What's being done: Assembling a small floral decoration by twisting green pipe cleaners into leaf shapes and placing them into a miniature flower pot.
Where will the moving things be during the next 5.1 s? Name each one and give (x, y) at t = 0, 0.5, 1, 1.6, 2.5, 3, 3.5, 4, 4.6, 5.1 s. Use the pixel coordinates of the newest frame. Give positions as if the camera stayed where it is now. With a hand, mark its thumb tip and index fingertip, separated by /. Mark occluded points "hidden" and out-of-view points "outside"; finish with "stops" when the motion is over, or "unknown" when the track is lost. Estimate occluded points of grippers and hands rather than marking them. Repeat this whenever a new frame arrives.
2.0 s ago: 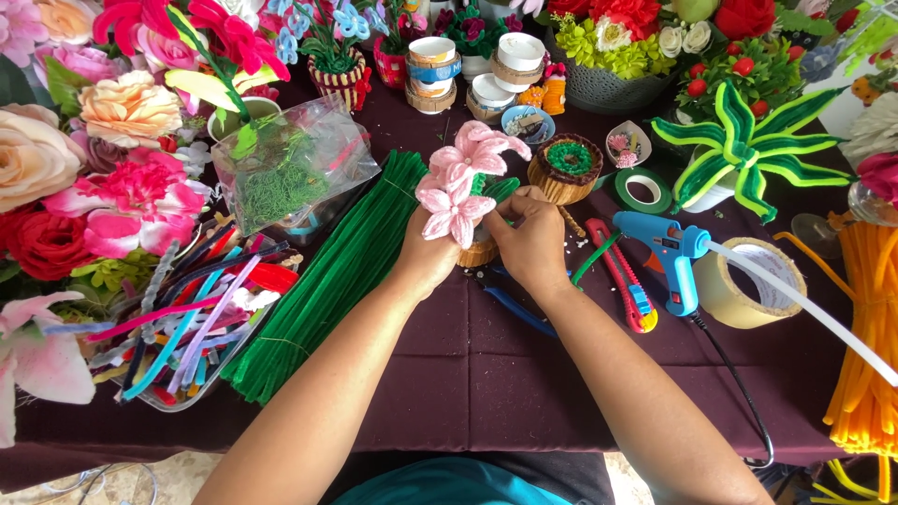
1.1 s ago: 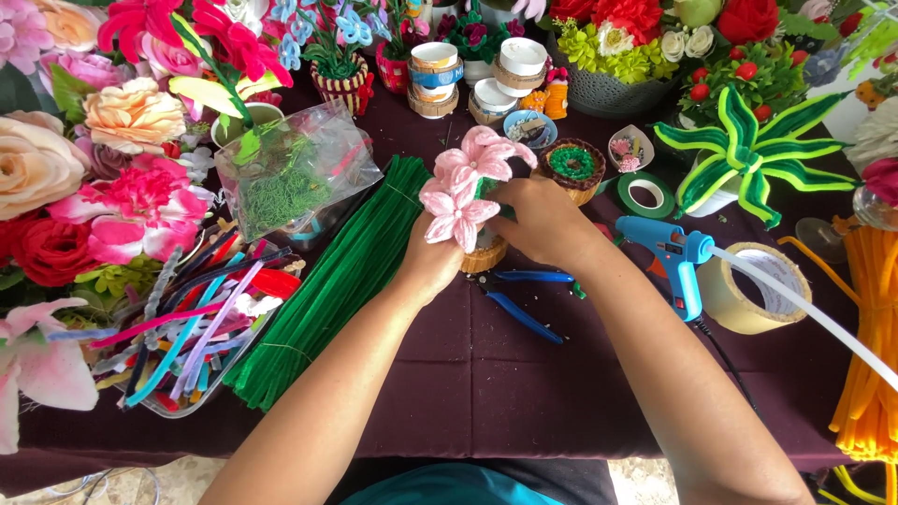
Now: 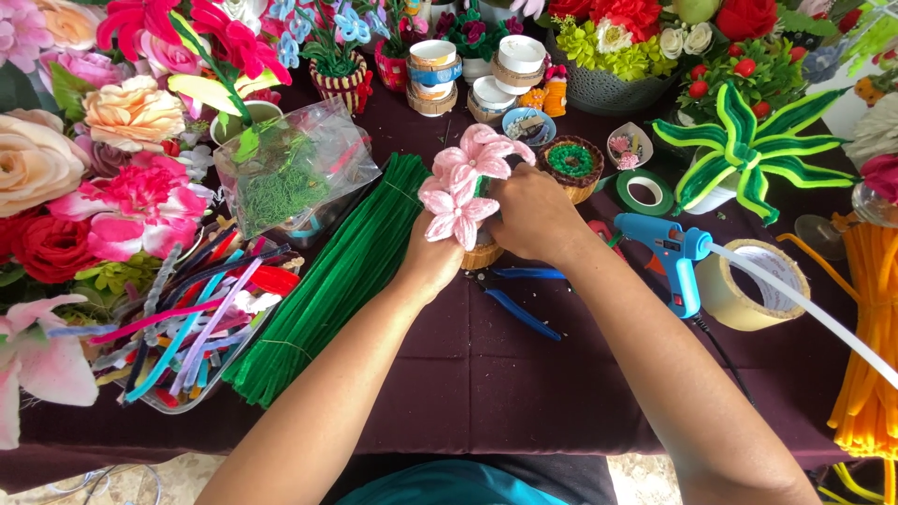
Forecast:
small woven pot with pink pipe-cleaner flowers: (469, 210) (470, 211) (469, 211) (469, 212) (470, 211) (475, 211) (470, 211) (467, 201) (477, 194) (477, 194)
green pipe-cleaner leaf: hidden hidden hidden hidden (491, 206) (500, 199) (501, 204) (500, 196) (518, 187) (518, 187)
green pipe-cleaner leaf: hidden hidden hidden hidden hidden hidden hidden (525, 150) (544, 132) (447, 204)
left hand: (493, 212)/(488, 192) (494, 209)/(489, 191) (491, 210)/(486, 191) (493, 210)/(488, 191) (490, 209)/(487, 190) (488, 211)/(488, 191) (482, 209)/(482, 190) (497, 214)/(481, 182) (472, 259)/(437, 269) (435, 193)/(443, 164)
right hand: (491, 224)/(498, 204) (486, 224)/(490, 200) (489, 211)/(483, 194) (493, 214)/(483, 199) (502, 202)/(494, 191) (512, 181)/(511, 176) (505, 215)/(506, 207) (539, 167)/(541, 159) (560, 160)/(562, 149) (483, 244)/(477, 225)

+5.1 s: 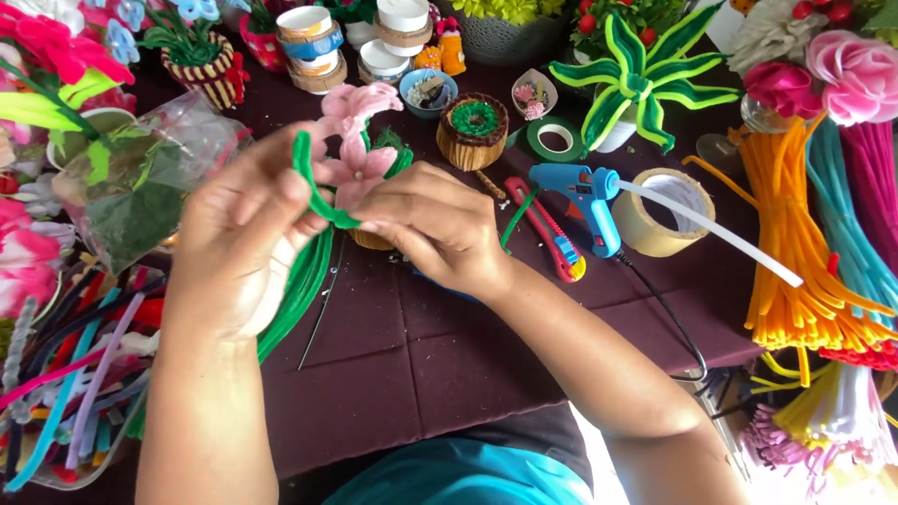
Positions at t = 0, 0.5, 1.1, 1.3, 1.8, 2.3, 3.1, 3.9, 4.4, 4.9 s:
green pipe-cleaner leaf: (314, 189) (317, 192) (366, 248) (409, 193) (452, 132) (443, 161) (446, 122) hidden hidden (424, 189)
left hand: (296, 180)/(307, 145) (309, 173)/(329, 172) (366, 216)/(343, 153) (323, 207)/(341, 218) (376, 235)/(364, 207) (406, 225)/(353, 178) (424, 228)/(361, 174) (411, 219)/(357, 168) stops
right hand: (364, 227)/(352, 208) (363, 235)/(352, 221) (381, 223)/(355, 200) (425, 171)/(417, 160) (464, 120)/(465, 124) (446, 165)/(418, 161) (431, 153)/(445, 156) (422, 177)/(418, 172) (403, 195)/(412, 195) (398, 182)/(402, 183)

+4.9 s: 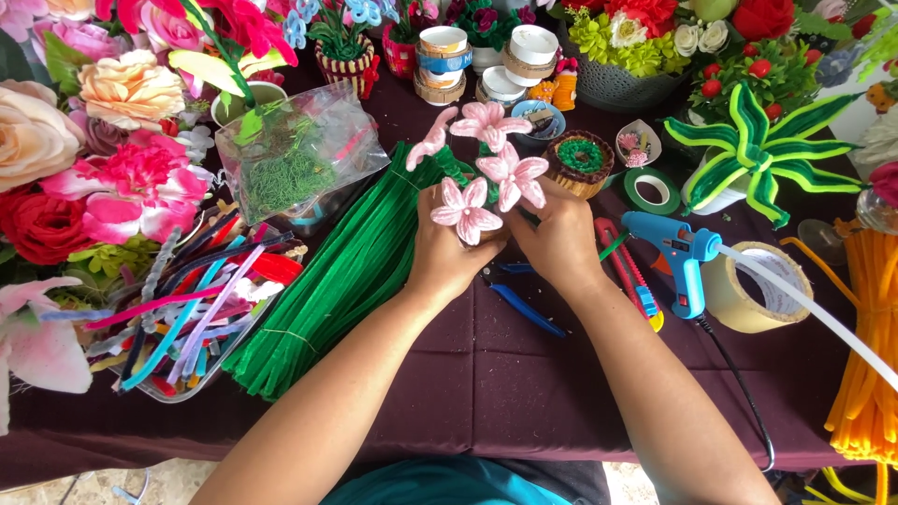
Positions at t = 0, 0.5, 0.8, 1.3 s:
small green pipe-cleaner snippet: hidden hidden (536, 214) (528, 243)
left hand: (503, 244)/(465, 186) (505, 247)/(454, 178) (502, 270)/(445, 208) (527, 250)/(521, 246)
right hand: (503, 203)/(507, 205) (524, 195)/(527, 194) (554, 196)/(546, 187) (543, 237)/(533, 239)

